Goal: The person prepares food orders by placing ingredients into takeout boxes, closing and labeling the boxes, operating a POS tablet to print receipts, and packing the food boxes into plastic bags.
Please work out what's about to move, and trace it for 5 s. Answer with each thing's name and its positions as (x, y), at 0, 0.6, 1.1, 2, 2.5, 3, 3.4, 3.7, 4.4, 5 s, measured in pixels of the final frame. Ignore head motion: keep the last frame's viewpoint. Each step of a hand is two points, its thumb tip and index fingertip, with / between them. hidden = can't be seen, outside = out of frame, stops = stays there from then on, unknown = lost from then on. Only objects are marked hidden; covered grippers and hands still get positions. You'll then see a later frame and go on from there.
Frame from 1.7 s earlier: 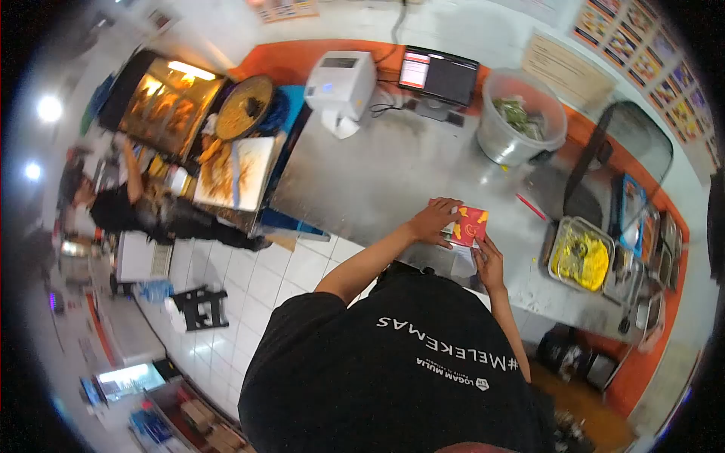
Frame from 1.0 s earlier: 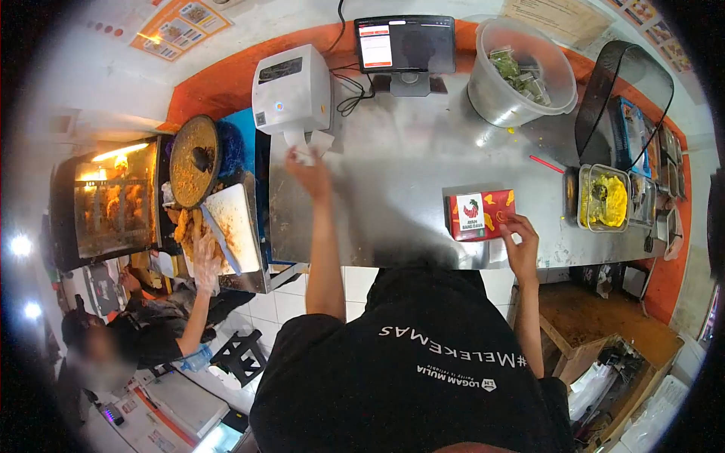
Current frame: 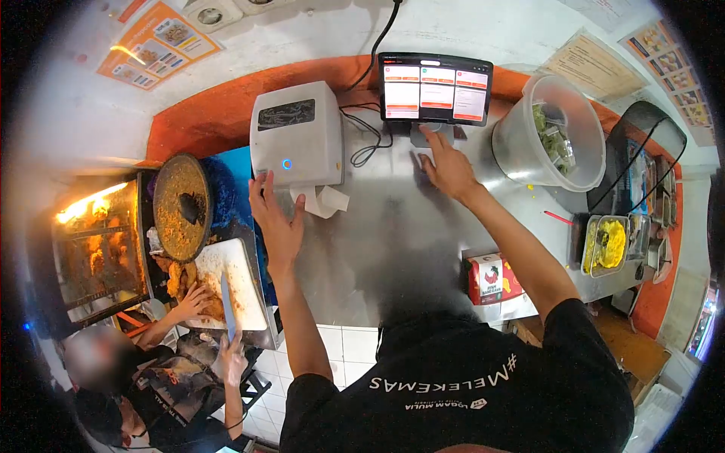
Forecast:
red takeout box: (494, 279) (494, 279) (494, 279) (494, 279) (494, 279) (494, 279) (494, 279) (494, 279) (511, 273) (507, 271)
small white sticker label: hidden hidden hidden (304, 201) (307, 196) (311, 197) (312, 196) (250, 207) (511, 309) (500, 295)
left hand: (301, 197)/(271, 173) (299, 192)/(266, 170) (286, 201)/(268, 196) (296, 209)/(290, 198) (301, 206)/(300, 202) (307, 206)/(303, 203) (300, 208)/(301, 202) (249, 214)/(250, 213) (497, 298)/(511, 281) (494, 296)/(506, 280)
right hand: (429, 157)/(428, 125) (414, 121)/(405, 85) (369, 177)/(364, 165) (313, 213)/(316, 207) (319, 206)/(318, 201) (315, 211)/(314, 203) (314, 211)/(314, 205) (322, 219)/(325, 211) (513, 310)/(509, 310) (500, 297)/(513, 293)

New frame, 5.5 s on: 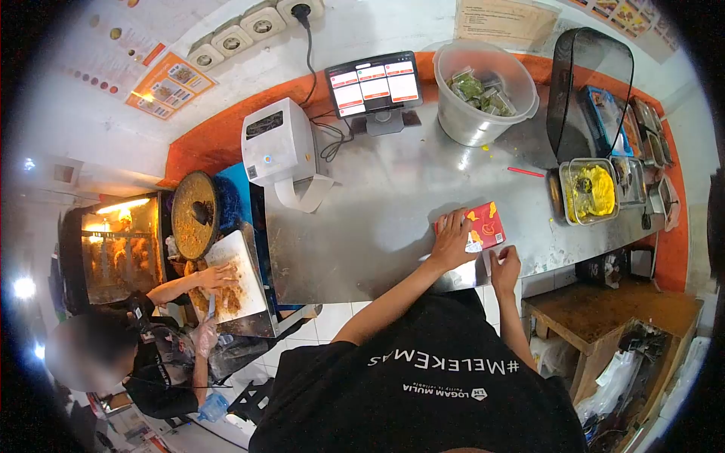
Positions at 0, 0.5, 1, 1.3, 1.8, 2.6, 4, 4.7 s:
red takeout box: (475, 228) (456, 218) (445, 219) stops
white printed order slip: (487, 263) (496, 257) (455, 219) (455, 221) (449, 219) stops
second white sticker label: hidden hidden hidden hidden hidden hidden (266, 194) (295, 193)
left hand: (474, 253)/(471, 225) (458, 241)/(452, 209) (388, 131)/(377, 111) (382, 100)/(368, 75) (377, 127)/(368, 108) (371, 193)/(366, 182) (279, 193)/(260, 193) (308, 190)/(291, 182)
right hand: (491, 253)/(502, 252) (507, 259)/(509, 250) (468, 221)/(464, 209) (468, 223)/(464, 211) (460, 220)/(457, 207) (458, 219)/(454, 207) (459, 221)/(458, 215) (471, 231)/(471, 231)

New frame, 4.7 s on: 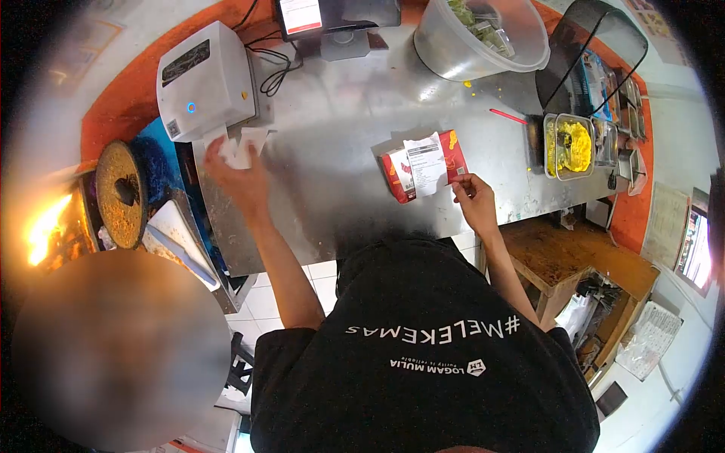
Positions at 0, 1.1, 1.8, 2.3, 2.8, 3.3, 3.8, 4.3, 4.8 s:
red takeout box: (424, 165) (457, 205) (544, 326) (551, 322) stops
white printed order slip: (426, 163) (456, 212) (548, 328) (555, 324) stops
second white sticker label: (232, 152) (454, 227) hidden hidden hidden hidden hidden hidden hidden
white paper scrap: hidden hidden (580, 340) (577, 312) (582, 342) (600, 326) (602, 259) hidden hidden
clear plastic bag: hidden hidden hidden hidden hidden (592, 340) (568, 332) (562, 342) (565, 373)
left hand: (250, 144)/(226, 137) (451, 237)/(457, 207) (565, 339)/(571, 330) (566, 307)/(576, 302) (576, 333)/(573, 329) (598, 317)/(590, 318) (598, 242)/(597, 241) (604, 219)/(599, 218) (584, 330)/(583, 330)
right hand: (455, 184)/(454, 182) (459, 222)/(470, 202) (546, 332)/(536, 337) (552, 330)/(541, 332) (574, 336)/(570, 330) (586, 321)/(583, 315) (560, 350)/(558, 350) (560, 368)/(557, 367) (550, 389)/(549, 391)

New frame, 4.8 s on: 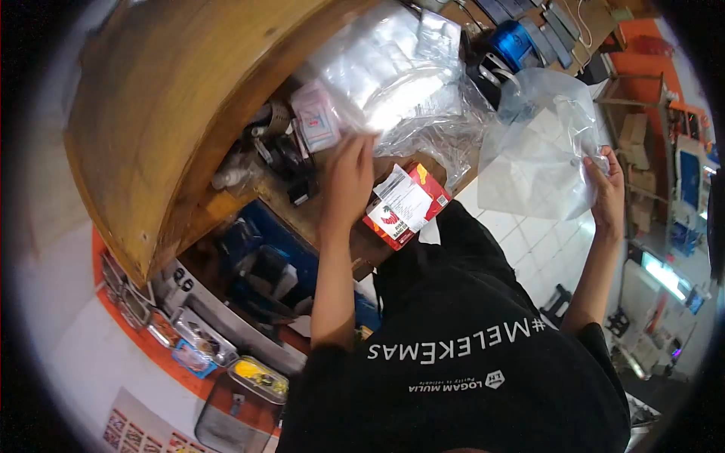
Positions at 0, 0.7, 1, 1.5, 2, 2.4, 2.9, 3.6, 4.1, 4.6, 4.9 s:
clear plastic bag: (542, 147) (595, 84) outside hidden hidden hidden hidden hidden hidden hidden hidden
clear plastic carrier bag: hidden (373, 90) (393, 95) (411, 255) (450, 317) (440, 309) (472, 279) (369, 108) (373, 142) stops
long receipt with QR code: hidden hidden hidden hidden hidden hidden hidden hidden (588, 141) (562, 140) (567, 136)
strip of clear tape: hidden hidden hidden hidden hidden hidden hidden hidden hidden (524, 104) (544, 123)
left hand: (371, 146)/(373, 137) (387, 55)/(385, 51) (391, 50)/(386, 44) (429, 354)/(404, 348) (472, 408)/(422, 423) (431, 379)/(401, 387) (483, 337)/(485, 344) (467, 113)/(431, 89) (566, 126)/(551, 116) (539, 129)/(528, 127) (545, 127)/(536, 120)
right hand: (589, 159)/(594, 154) (583, 132)/(581, 121) outside (491, 167)/(439, 181) (549, 313)/(510, 331) (522, 336)/(502, 329) (570, 312)/(556, 298) unknown

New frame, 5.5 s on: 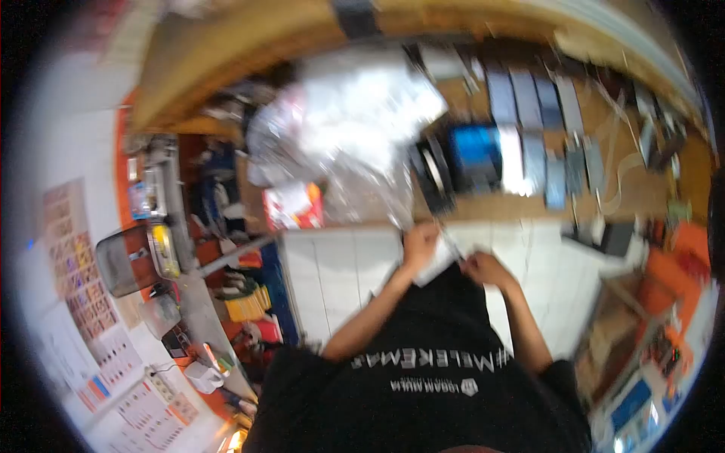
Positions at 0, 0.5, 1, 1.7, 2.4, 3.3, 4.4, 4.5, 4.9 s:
clear plastic carrier bag: (278, 145) (278, 145) (278, 145) (278, 145) (262, 154) (199, 282) (213, 272) (217, 269) (235, 269)
long receipt with QR code: (436, 258) (174, 23) outside hidden hidden hidden hidden hidden hidden
strip of clear tape: (450, 243) outside hidden hidden hidden hidden hidden hidden hidden
left hand: (437, 233)/(436, 231) (178, 1)/(176, 3) outside (259, 198)/(253, 191) (256, 152)/(249, 141) (198, 281)/(186, 287) (195, 299)/(187, 281) (199, 302)/(192, 286) (212, 300)/(210, 287)
right hand: (462, 266)/(467, 269) outside unknown

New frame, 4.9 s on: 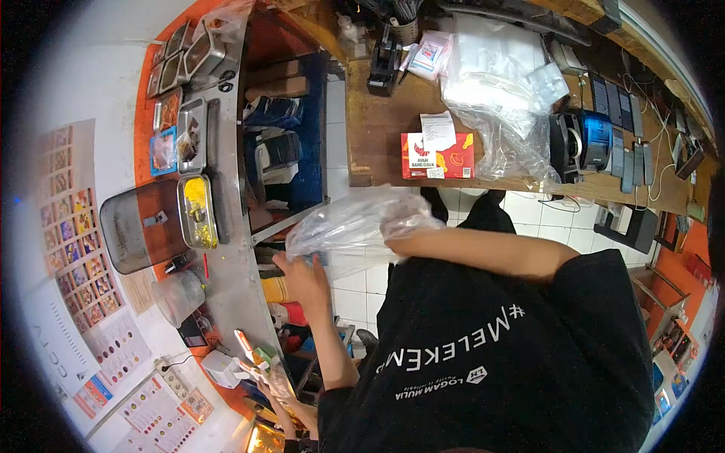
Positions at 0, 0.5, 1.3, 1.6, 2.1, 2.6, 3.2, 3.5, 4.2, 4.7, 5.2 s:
red takeout box: (437, 155) (437, 156) (483, 82) (445, 178) (422, 154) (426, 148) (426, 148) (426, 148) (426, 148) (425, 137) (437, 154)
white printed order slip: (437, 131) (436, 129) (518, 80) (431, 170) (423, 154) (416, 140) (416, 140) (416, 140) hidden hidden hidden
clear plastic carrier bag: (357, 226) (373, 241) (453, 165) (435, 164) (436, 115) (440, 81) (432, 86) (443, 76) (406, 73) (418, 134) (432, 148)
thin plastic glove: hidden hidden hidden hidden hidden hidden (575, 23) (586, 22) (404, 98) hidden hidden
left hand: (311, 271)/(307, 253) (324, 285)/(316, 255) (417, 170)/(414, 134) (386, 193)/(388, 145) (359, 185)/(358, 135) (372, 197)/(361, 156) (356, 203)/(353, 159) (367, 192)/(363, 151) (361, 158)/(363, 109) (344, 161)/(347, 141) (423, 169)/(387, 128)
right hand: (390, 231)/(381, 216) (437, 176)/(416, 121) (497, 148)/(504, 30) (436, 194)/(420, 151) (428, 153)/(415, 132) (558, 24)/(554, 15) (583, 15)/(581, 6) (588, 16)/(587, 9) (447, 120)/(429, 103) (486, 169)/(490, 160) (456, 160)/(451, 119)

